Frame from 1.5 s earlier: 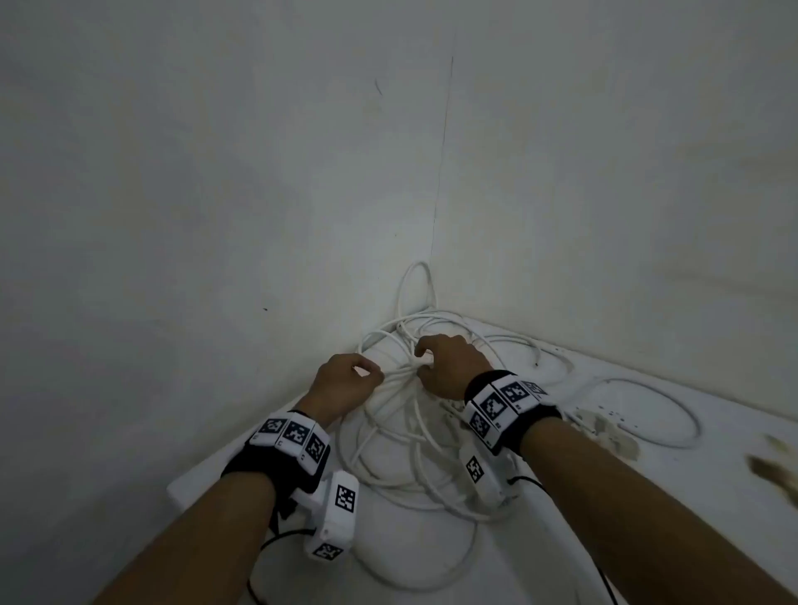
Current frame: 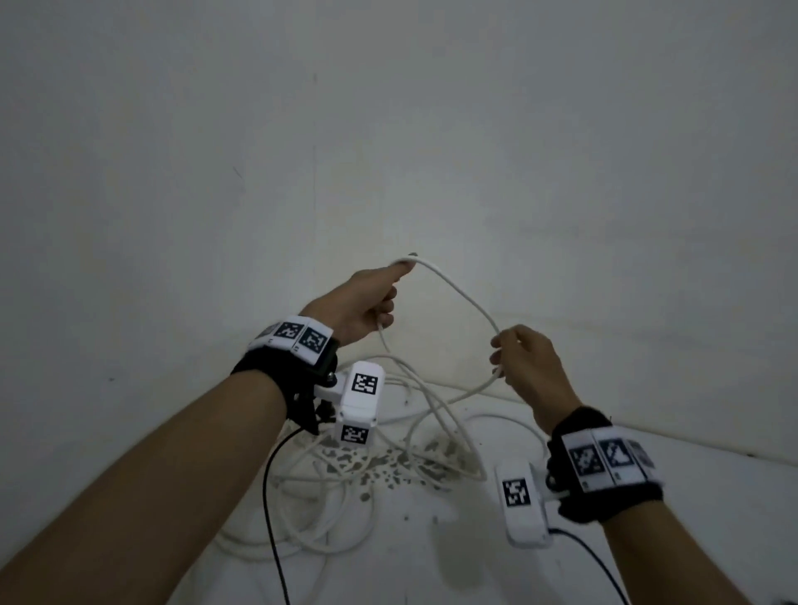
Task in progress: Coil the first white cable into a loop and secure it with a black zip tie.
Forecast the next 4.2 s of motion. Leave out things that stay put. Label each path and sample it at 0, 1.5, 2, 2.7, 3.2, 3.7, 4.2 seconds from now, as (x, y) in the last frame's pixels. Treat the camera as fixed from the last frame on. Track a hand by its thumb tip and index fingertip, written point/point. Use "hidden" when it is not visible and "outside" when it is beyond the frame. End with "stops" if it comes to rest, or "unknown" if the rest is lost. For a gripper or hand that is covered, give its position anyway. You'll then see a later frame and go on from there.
white cable: (459, 293) (487, 360) (457, 253) (423, 288) (415, 264) (396, 258) (439, 290)
left hand: (408, 263)/(396, 281) (475, 432)/(417, 364) (446, 282)/(466, 362) (406, 289)/(399, 329) (355, 373)/(345, 372) (355, 291)/(335, 305) (417, 353)/(393, 364)
right hand: (501, 331)/(489, 347) (423, 256)/(436, 326) (522, 180)/(518, 266) (444, 336)/(431, 253) (471, 277)/(469, 313) (434, 340)/(464, 255) (483, 286)/(497, 302)

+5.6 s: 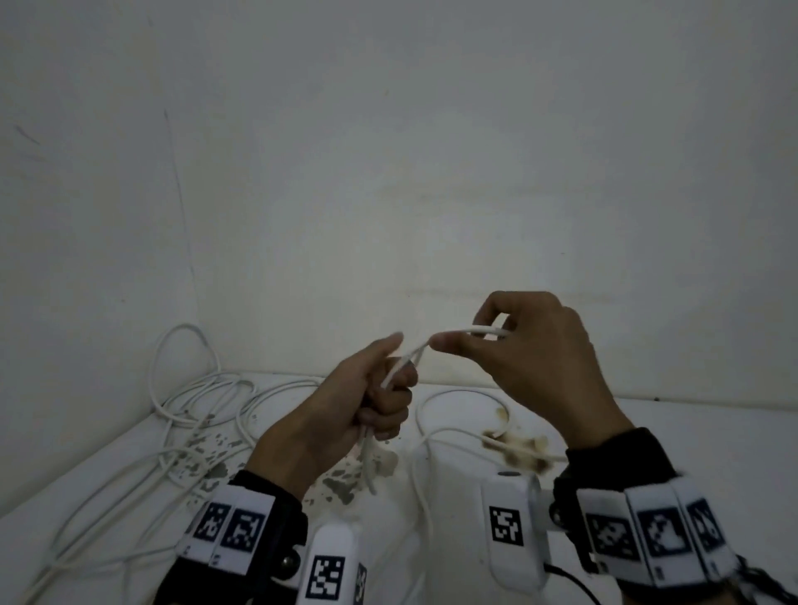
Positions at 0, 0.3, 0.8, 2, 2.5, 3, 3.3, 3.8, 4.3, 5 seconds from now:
white cable: (421, 349) (437, 351) (425, 344) (438, 346) (405, 360) (368, 360) (340, 359) (339, 343) (358, 348) (293, 381)
left hand: (409, 347)/(395, 381) (390, 308)/(366, 345) (400, 328)/(375, 363) (399, 318)/(369, 357) (359, 315)/(331, 351) (319, 325)/(287, 355) (295, 323)/(268, 356) (278, 310)/(254, 346) (303, 306)/(274, 344) (219, 333)/(190, 367)
right hand: (421, 341)/(472, 351) (469, 301)/(480, 338) (500, 298)/(482, 324) (469, 346)/(472, 334) (442, 342)/(452, 367) (466, 327)/(476, 337) (458, 360)/(500, 383) (411, 353)/(405, 380) (418, 346)/(375, 354) (530, 334)/(564, 384)

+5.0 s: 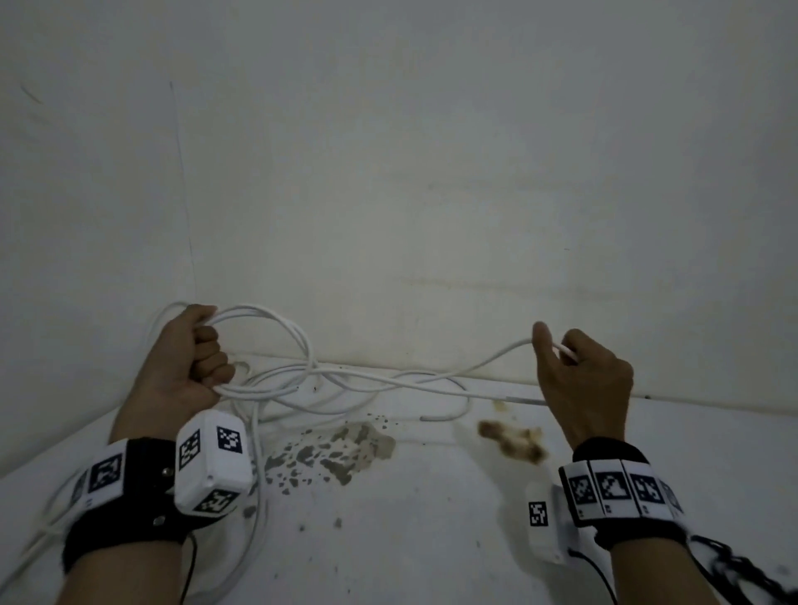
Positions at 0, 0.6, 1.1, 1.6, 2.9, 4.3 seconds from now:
white cable: (299, 359) (340, 323) (345, 337) (352, 343) (378, 387) (388, 362)
left hand: (223, 308)/(195, 340) (286, 273)/(261, 309) (313, 274)/(284, 309) (318, 276)/(307, 310) (368, 291)/(373, 356) (371, 309)/(367, 328)
right hand: (536, 324)/(568, 373) (387, 362)/(371, 351) (361, 463)/(375, 363) (404, 346)/(400, 363) (407, 325)/(396, 362) (429, 335)/(474, 356)

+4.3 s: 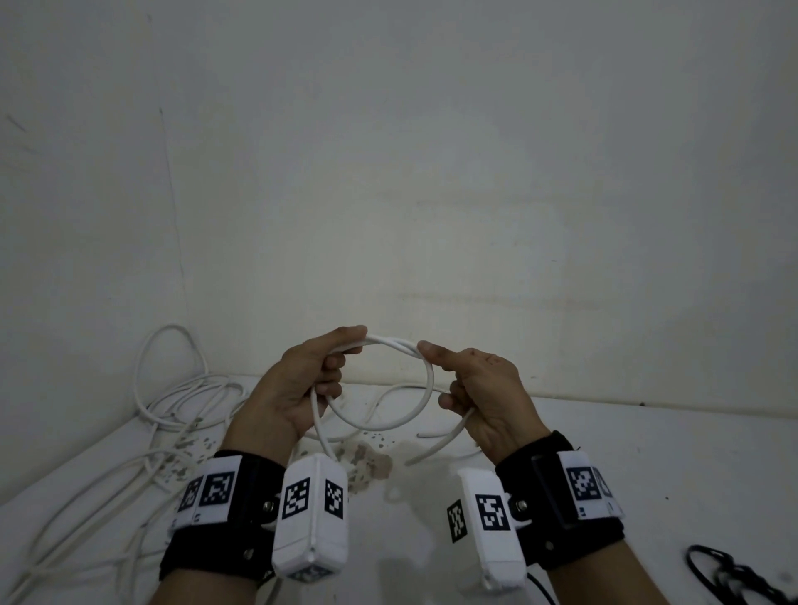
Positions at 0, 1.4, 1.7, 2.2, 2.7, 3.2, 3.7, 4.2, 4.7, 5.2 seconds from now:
white cable: (380, 380) (314, 343) (326, 342) (325, 358) (333, 383) (336, 388) (389, 394) (398, 390) (385, 381) (400, 373)
left hand: (362, 328)/(358, 346) (264, 325)/(273, 313) (272, 323)/(280, 317) (282, 326)/(290, 336) (302, 326)/(306, 337) (309, 323)/(315, 336) (386, 337)/(375, 371) (387, 326)/(379, 348) (369, 331)/(355, 346) (362, 321)/(369, 343)
right hand: (421, 352)/(466, 372) (388, 384)/(380, 374) (408, 371)/(402, 366) (371, 417)/(360, 372) (346, 441)/(355, 435) (348, 452)/(350, 446) (376, 362)/(407, 368) (417, 356)/(410, 368) (394, 350)/(417, 385) (421, 332)/(430, 374)

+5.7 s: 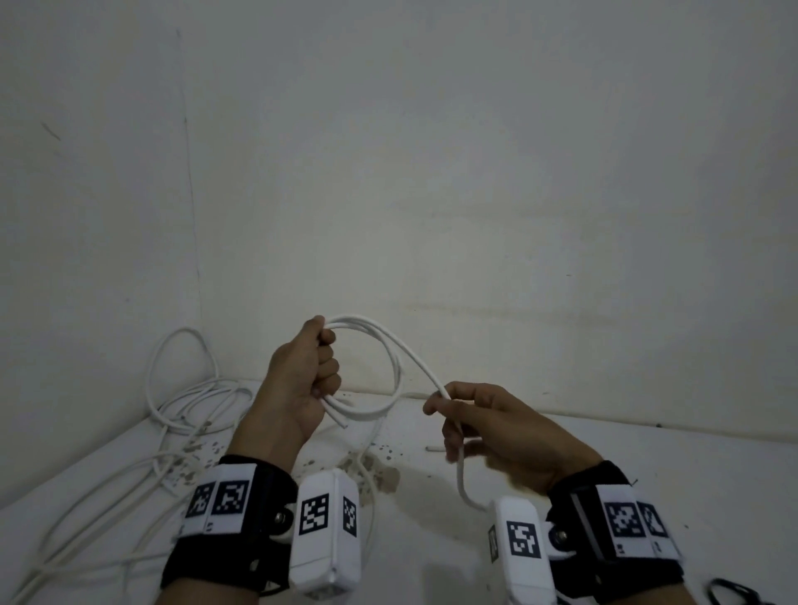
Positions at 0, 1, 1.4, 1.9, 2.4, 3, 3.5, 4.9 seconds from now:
white cable: (368, 368) (327, 347) (314, 350) (349, 355) (413, 354) (359, 388) (338, 376) (394, 361)
left hand: (322, 318)/(329, 339) (268, 319)/(277, 334) (262, 319)/(269, 334) (303, 313)/(320, 331) (393, 332)/(401, 370) (346, 334)/(348, 363) (316, 320)/(301, 354) (352, 308)/(339, 353)
right hand: (437, 396)/(427, 419) (464, 343)/(464, 369) (404, 409)/(421, 438) (358, 440)/(379, 452) (364, 404)/(369, 403) (416, 390)/(425, 407) (437, 422)/(428, 428) (406, 353)/(417, 337)

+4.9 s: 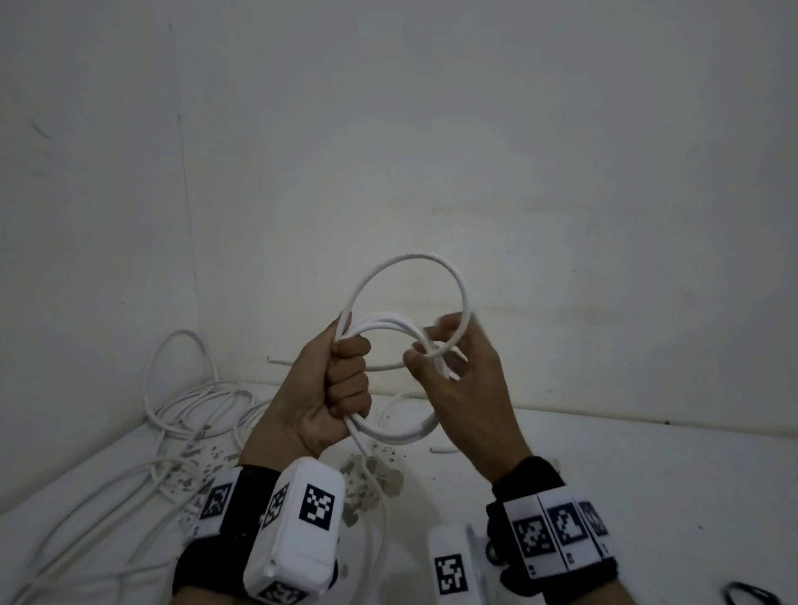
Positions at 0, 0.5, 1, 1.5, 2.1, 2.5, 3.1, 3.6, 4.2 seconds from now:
white cable: (397, 362) (402, 355) (376, 365) (374, 390) (373, 375) (354, 368) (360, 366) (371, 370) (386, 370)
left hand: (352, 307)/(339, 354) (357, 306)/(364, 343) (316, 306)/(311, 351) (343, 317)/(324, 363) (335, 322)/(327, 358) (298, 320)/(304, 353) (297, 320)/(303, 352) (305, 313)/(322, 344) (338, 299)/(373, 340)
right hand: (409, 353)/(420, 336) (408, 350)/(415, 369) (484, 335)/(513, 373) (550, 325)/(534, 353) (469, 329)/(451, 319) (439, 368)/(414, 359) (442, 387)/(477, 398) (430, 375)/(456, 388) (382, 386)/(411, 394)

